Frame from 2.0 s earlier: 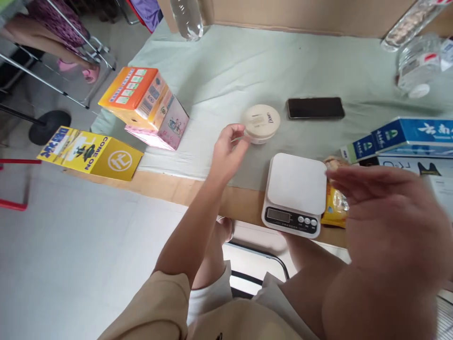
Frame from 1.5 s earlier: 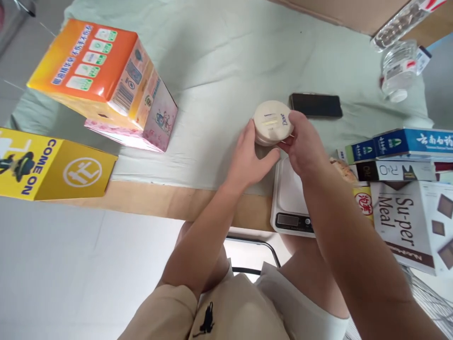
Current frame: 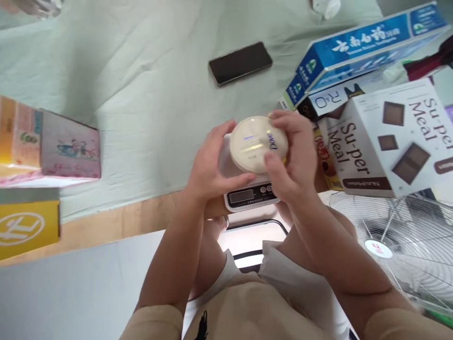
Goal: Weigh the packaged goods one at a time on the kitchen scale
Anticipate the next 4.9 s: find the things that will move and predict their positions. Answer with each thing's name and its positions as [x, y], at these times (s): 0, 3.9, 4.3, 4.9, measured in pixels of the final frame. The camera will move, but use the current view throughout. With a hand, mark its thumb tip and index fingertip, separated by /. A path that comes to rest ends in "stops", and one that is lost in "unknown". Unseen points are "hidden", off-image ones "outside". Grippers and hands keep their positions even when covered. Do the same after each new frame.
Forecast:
orange and yellow soap pack: [18, 137] outside [79, 139] [251, 156]
left hand: [255, 182]/[237, 125] outside/[4, 207] [141, 219]/[158, 170] [194, 170]/[209, 162]

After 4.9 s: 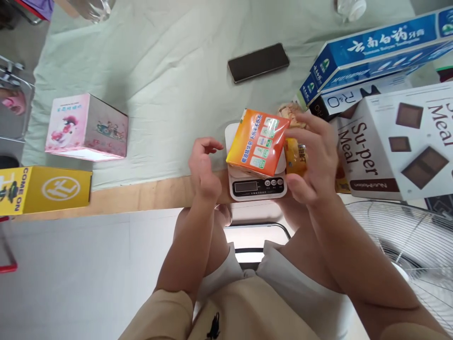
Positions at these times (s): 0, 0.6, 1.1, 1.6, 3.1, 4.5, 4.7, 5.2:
orange and yellow soap pack: [258, 143] [259, 140] [259, 142] hidden hidden outside stops
pink floral box: [87, 127] [87, 127] [87, 127] [87, 127] [87, 127] [258, 136] stops
right hand: [280, 179]/[280, 135] [273, 169]/[281, 136] [256, 172]/[259, 140] unknown

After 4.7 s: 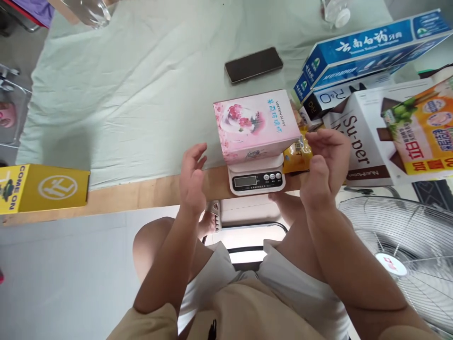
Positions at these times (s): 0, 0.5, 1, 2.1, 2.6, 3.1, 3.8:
pink floral box: [256, 127] [256, 127] [256, 127] outside [324, 38] [308, 51] [308, 51]
left hand: [197, 169]/[204, 146] [197, 172]/[205, 151] [229, 173]/[195, 120] [290, 27]/outside [323, 35]/[309, 30] [280, 10]/[275, 8] outside
right hand: [313, 158]/[314, 134] [300, 158]/[299, 137] [286, 154]/[299, 126] [315, 109]/[306, 107] [301, 107]/[297, 107] [306, 107]/[300, 109] [87, 198]/[95, 180]

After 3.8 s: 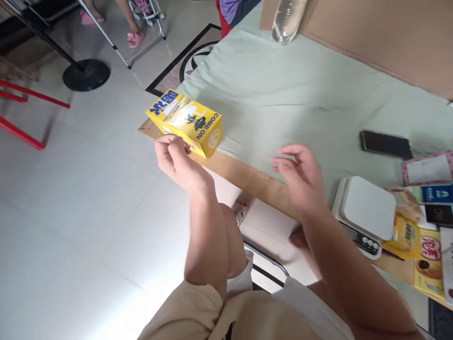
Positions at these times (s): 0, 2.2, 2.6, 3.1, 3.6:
yellow COME ON water box: [186, 122] [392, 186] [379, 177] outside outside
left hand: [175, 138]/[178, 149] [370, 185]/[350, 161] [425, 181]/[405, 167] unknown
right hand: [276, 164]/[279, 154] [393, 236]/[437, 227] [379, 219]/[427, 208] unknown

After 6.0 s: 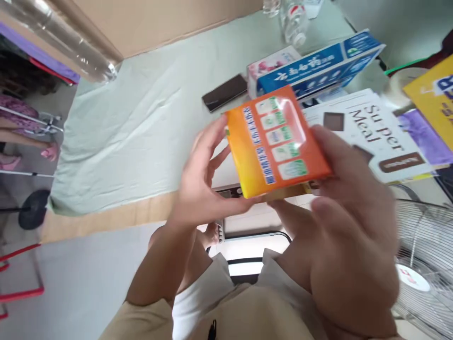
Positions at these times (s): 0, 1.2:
orange and yellow soap pack: [276, 142] [223, 160]
left hand: [266, 205]/[236, 116] [201, 197]/[197, 167]

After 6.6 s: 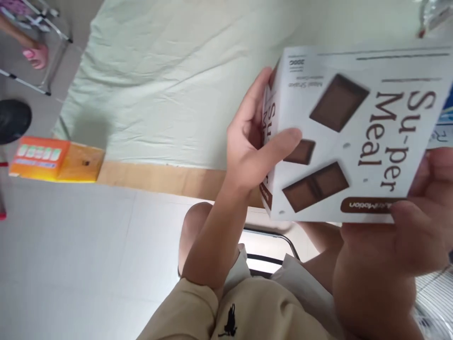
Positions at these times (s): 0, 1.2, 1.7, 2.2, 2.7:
orange and yellow soap pack: [53, 160] [25, 179] hidden hidden hidden
white Su-per Meal box: [350, 134] [163, 139] [149, 137] [123, 145] [123, 145]
left hand: [293, 132]/[277, 69] [35, 181]/[31, 184] unknown
right hand: [376, 206]/[421, 159] [130, 199]/[142, 148] [134, 209]/[126, 164] [353, 209]/[376, 192] [366, 201]/[386, 177]

